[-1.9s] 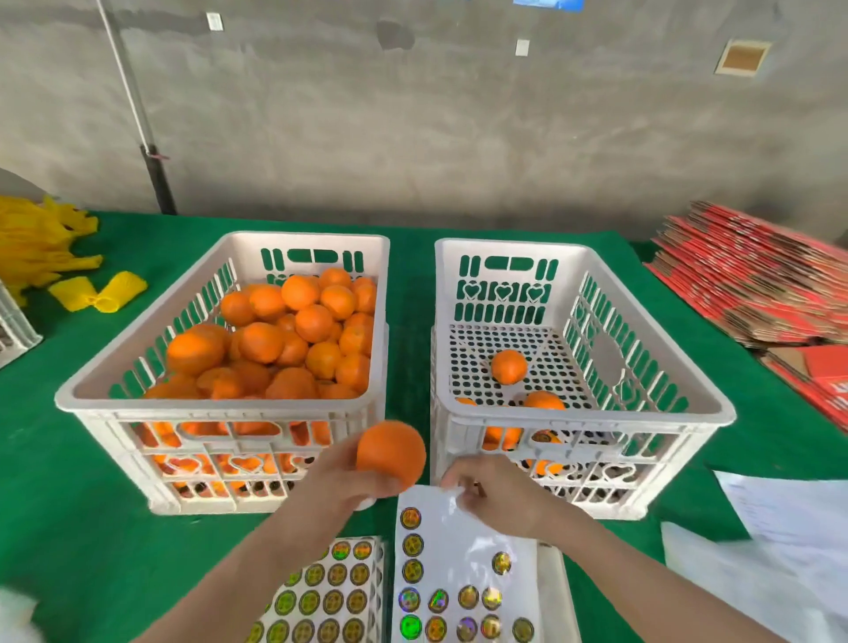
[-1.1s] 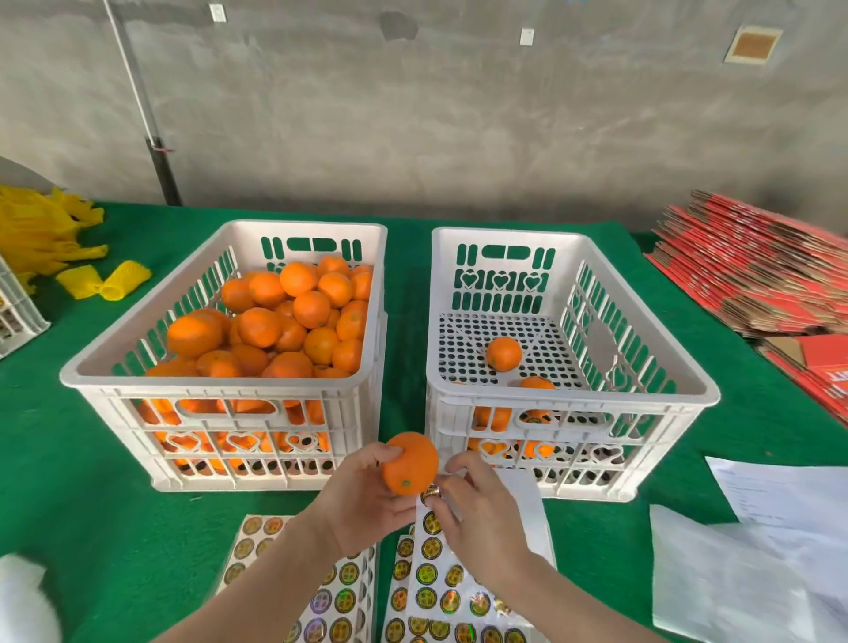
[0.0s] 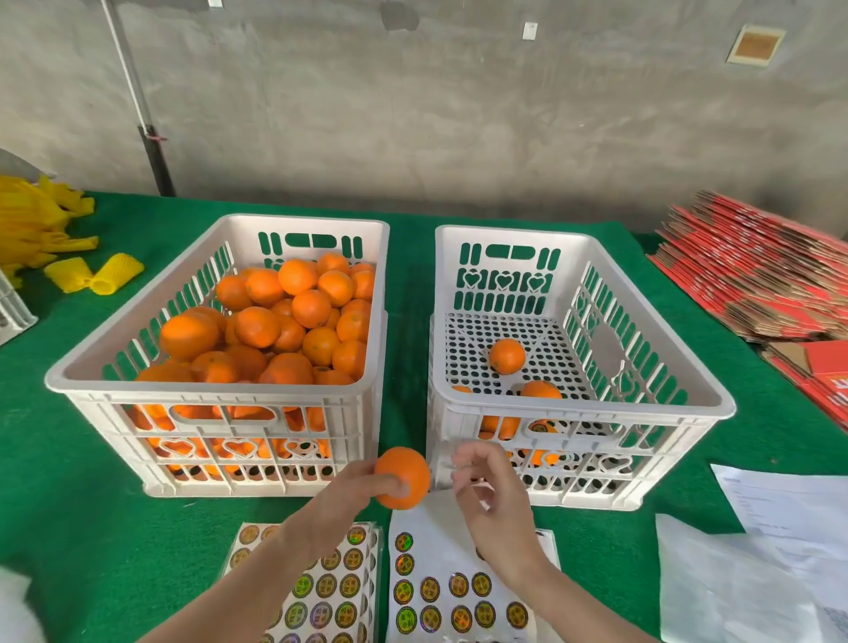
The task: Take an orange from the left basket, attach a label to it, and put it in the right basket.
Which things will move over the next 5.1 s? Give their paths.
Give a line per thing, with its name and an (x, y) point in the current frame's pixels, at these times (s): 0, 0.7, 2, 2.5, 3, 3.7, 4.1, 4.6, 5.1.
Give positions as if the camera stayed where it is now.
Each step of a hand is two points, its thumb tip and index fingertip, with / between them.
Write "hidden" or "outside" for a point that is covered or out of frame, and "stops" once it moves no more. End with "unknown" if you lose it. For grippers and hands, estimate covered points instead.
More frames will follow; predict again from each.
orange: (401, 477) (417, 479) (499, 343) (502, 380) stops
orange: (288, 371) (288, 371) (288, 371) (291, 342) (295, 309) (450, 512) (443, 495) (434, 493) (434, 491)
partly used white sticker sheet: (457, 570) (458, 569) (458, 569) (458, 569) (458, 579) (451, 566) (444, 559) stops
round holographic sticker: (440, 497) (444, 465) hidden hidden hidden hidden hidden hidden hidden
left hand: (412, 498)/(406, 462) (420, 473)/(434, 452) (306, 301)/(317, 295) unknown
right hand: (457, 479)/(452, 458) (440, 481)/(447, 462) (499, 356)/(486, 330) (497, 375)/(473, 334) (469, 489)/(488, 508) (483, 517)/(482, 514) (480, 547)/(474, 526) (474, 547)/(462, 523) (474, 546)/(465, 535)

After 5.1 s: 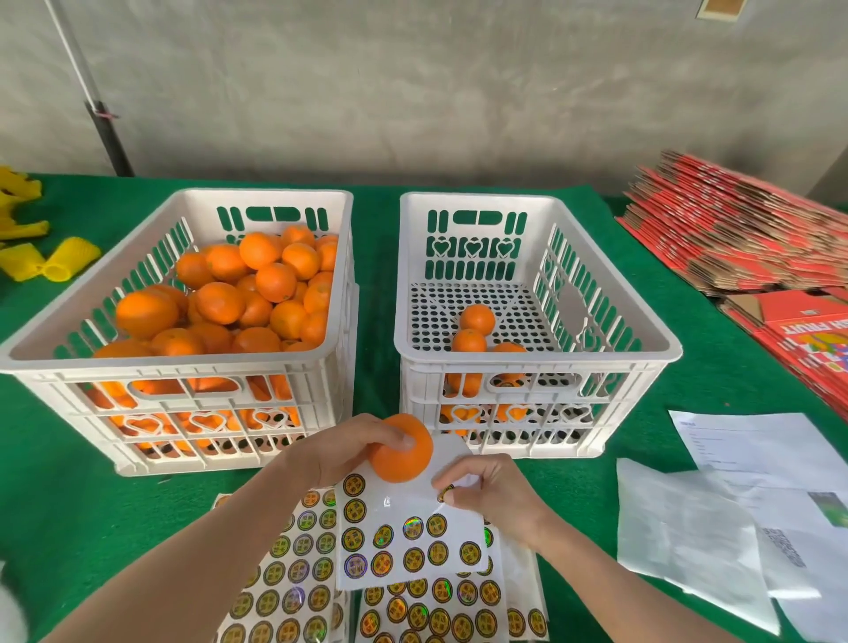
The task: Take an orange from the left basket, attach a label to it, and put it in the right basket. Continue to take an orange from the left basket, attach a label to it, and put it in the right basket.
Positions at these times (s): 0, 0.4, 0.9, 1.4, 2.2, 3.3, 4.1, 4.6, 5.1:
orange: (400, 447) (397, 469) (396, 442) (403, 418) (398, 408) (540, 357) hidden hidden hidden
partly used white sticker sheet: (411, 510) (420, 525) (436, 535) (436, 535) (436, 535) (436, 535) (445, 532) (440, 539) (439, 502)
round holographic sticker: (447, 495) (458, 456) (438, 399) (435, 373) (415, 419) hidden hidden hidden hidden
round holographic sticker: (354, 485) (354, 485) (354, 485) (354, 485) (354, 485) (354, 485) (398, 512) (403, 491) hidden
left hand: (412, 450)/(424, 447) (413, 490)/(416, 460) (402, 415)/(411, 426) (403, 402)/(430, 396) (391, 378)/(406, 382) (378, 481)/(370, 496) (392, 486)/(386, 488) (390, 474)/(392, 482) (288, 362)/(292, 355)
right hand: (441, 495)/(430, 485) (456, 453)/(454, 447) (434, 428)/(441, 398) (404, 437)/(433, 376) (410, 417)/(429, 397) (523, 365)/(528, 353) (397, 500)/(408, 504) (415, 492)/(408, 494) (317, 297)/(304, 256)

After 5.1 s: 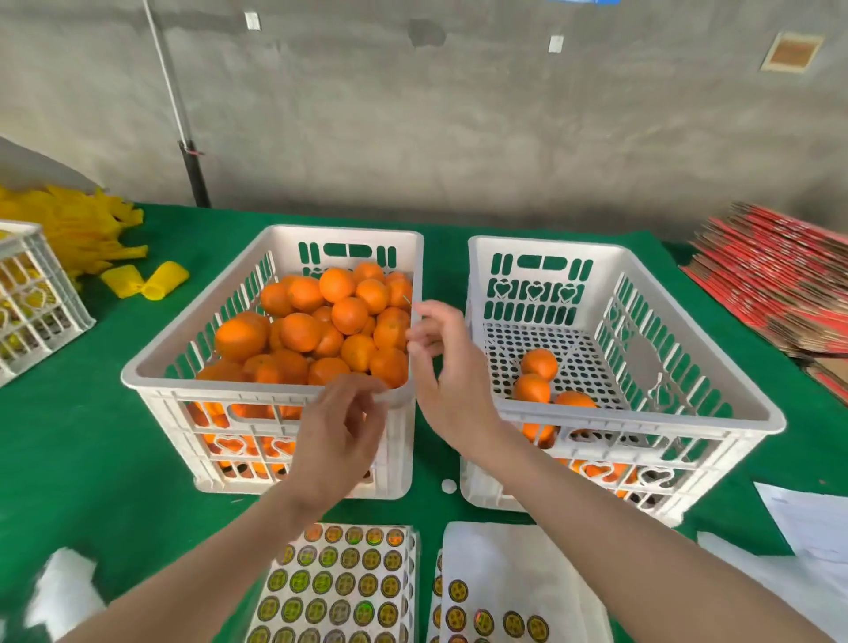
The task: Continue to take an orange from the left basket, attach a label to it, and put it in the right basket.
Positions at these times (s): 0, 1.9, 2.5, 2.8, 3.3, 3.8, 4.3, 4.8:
orange: hidden (453, 385) (461, 397) (465, 402) (535, 314) (620, 428) stops
orange: (301, 331) (301, 331) (301, 331) (301, 331) (301, 331) (301, 331) (295, 326) (321, 266)
round holographic sticker: hidden (488, 283) (486, 403) (487, 410) hidden hidden hidden hidden
left hand: (378, 398)/(382, 391) (451, 364)/(474, 355) (474, 384)/(476, 368) (475, 388)/(473, 369) (420, 328)/(416, 313) (395, 349)/(407, 340) (300, 338)/(300, 310) (342, 279)/(328, 240)
right hand: (414, 339)/(407, 300) (442, 425)/(487, 293) (482, 389)/(489, 404) (482, 393)/(493, 398) (527, 340)/(532, 296) (580, 370)/(577, 362) (370, 349)/(364, 339) (450, 448)/(445, 451)

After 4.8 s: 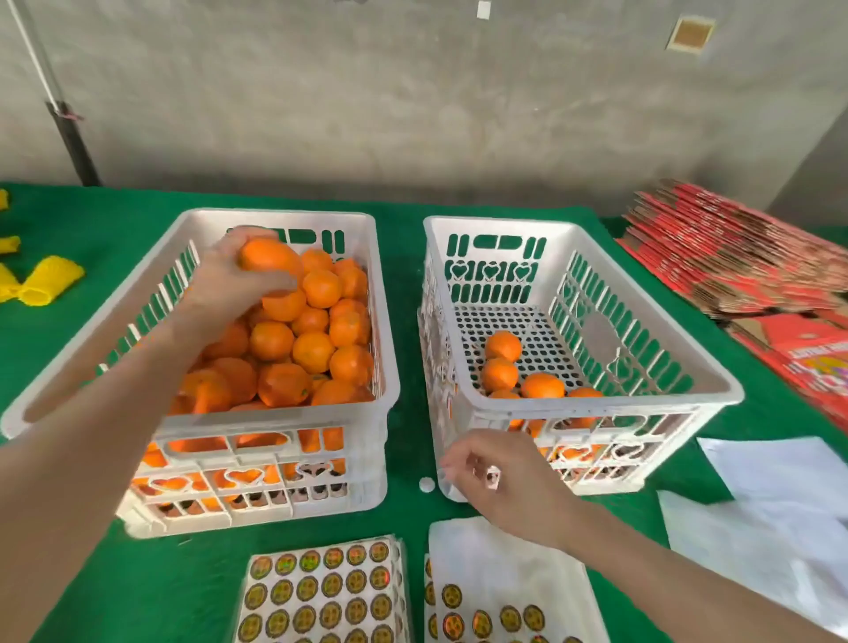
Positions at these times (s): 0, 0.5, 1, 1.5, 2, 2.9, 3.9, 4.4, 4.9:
orange: (269, 265) (448, 509) (453, 546) (447, 532) (448, 530) (469, 487) (545, 383) stops
partly used white sticker sheet: (506, 593) (502, 604) (520, 596) (503, 591) (494, 558) stops
round holographic sticker: (452, 595) (452, 595) (452, 595) (465, 573) (498, 512) (477, 481) hidden hidden hidden
left hand: (297, 279)/(274, 233) (479, 531)/(444, 485) (459, 535)/(437, 522) (458, 515)/(446, 511) (471, 560)/(450, 488) (461, 455)/(462, 446) (295, 352)/(314, 337) unknown
right hand: (445, 464)/(439, 467) (439, 540)/(444, 500) (482, 505)/(473, 499) (467, 559)/(458, 551) (501, 500)/(506, 515) (460, 474)/(479, 459) (549, 395)/(505, 380) (365, 354)/(356, 350) (367, 351)/(353, 345)

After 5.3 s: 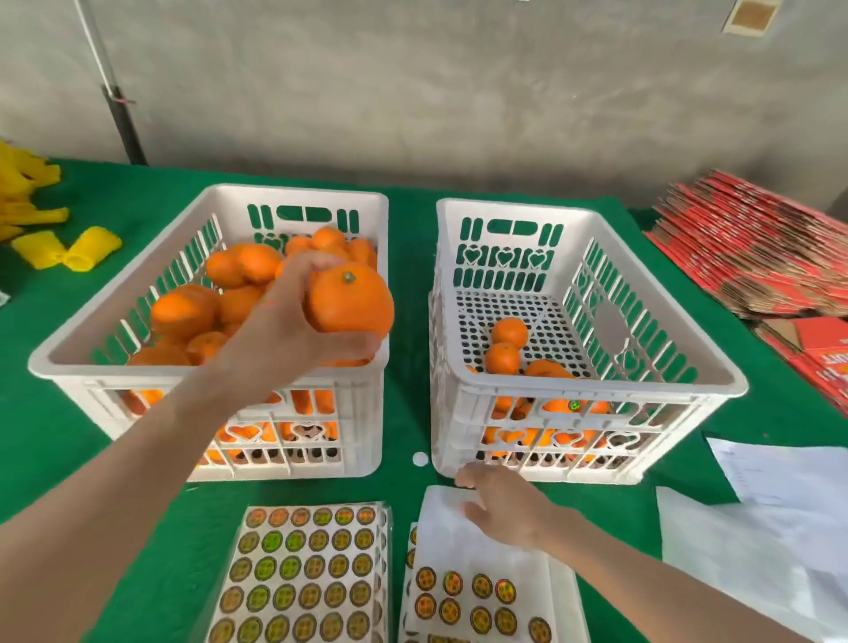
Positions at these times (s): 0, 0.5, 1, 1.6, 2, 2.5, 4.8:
orange: (350, 305) (416, 511) (429, 502) (420, 513) (422, 445) (423, 426) (545, 347)
partly used white sticker sheet: (481, 567) (489, 554) (486, 555) (474, 559) (475, 551) stops
round holographic sticker: (452, 583) (452, 583) (457, 548) (472, 504) (475, 458) (452, 441) hidden
left hand: (386, 341)/(354, 262) (444, 520)/(428, 505) (462, 504)/(447, 486) (459, 534)/(446, 505) (458, 460)/(440, 426) (453, 429)/(438, 411) unknown
right hand: (458, 496)/(456, 480) (464, 489)/(457, 474) (465, 535)/(452, 520) (486, 502)/(489, 511) (482, 447)/(491, 456) (447, 432)/(462, 424) (354, 329)/(339, 330)

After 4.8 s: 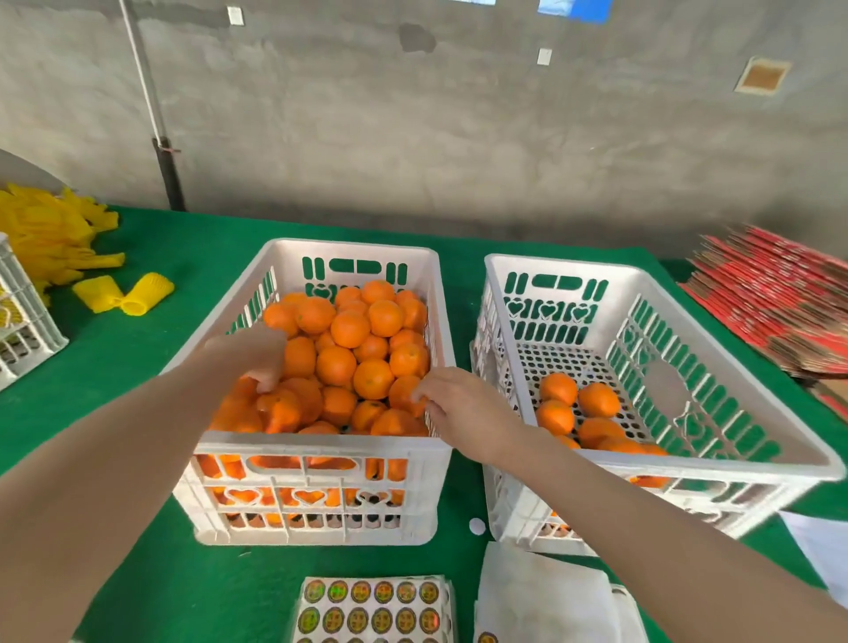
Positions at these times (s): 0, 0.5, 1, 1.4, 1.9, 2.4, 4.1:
orange: hidden (464, 420) (492, 589) (529, 600) (512, 594) (513, 616) (549, 523)
partly used white sticker sheet: (546, 603) (546, 603) outside outside outside outside outside
round holographic sticker: (493, 637) (493, 637) (493, 637) (493, 637) (510, 634) (537, 554) (521, 507)
right hand: (428, 395)/(411, 394) (518, 531)/(508, 522) (549, 568)/(524, 545) (554, 595)/(549, 588) (530, 639)/(524, 635) (561, 573)/(561, 580) (533, 513)/(550, 457)

